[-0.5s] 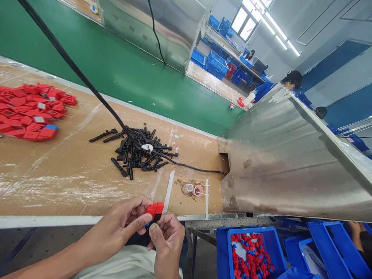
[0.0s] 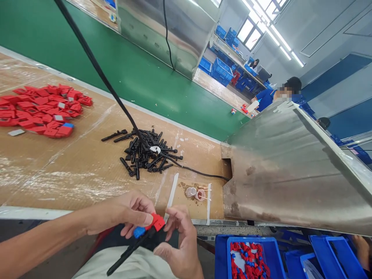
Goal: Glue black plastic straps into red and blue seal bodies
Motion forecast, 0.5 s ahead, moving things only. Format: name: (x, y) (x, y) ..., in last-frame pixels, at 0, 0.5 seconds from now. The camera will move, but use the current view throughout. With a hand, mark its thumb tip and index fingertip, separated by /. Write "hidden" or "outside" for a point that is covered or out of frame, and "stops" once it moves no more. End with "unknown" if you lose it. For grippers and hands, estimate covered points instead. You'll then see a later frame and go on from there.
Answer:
red and blue seal body: (155, 223) (163, 223)
black plastic strap: (130, 251) (139, 232)
left hand: (156, 220)/(148, 229) (145, 237)/(160, 214)
right hand: (150, 256)/(163, 213) (157, 237)/(164, 213)

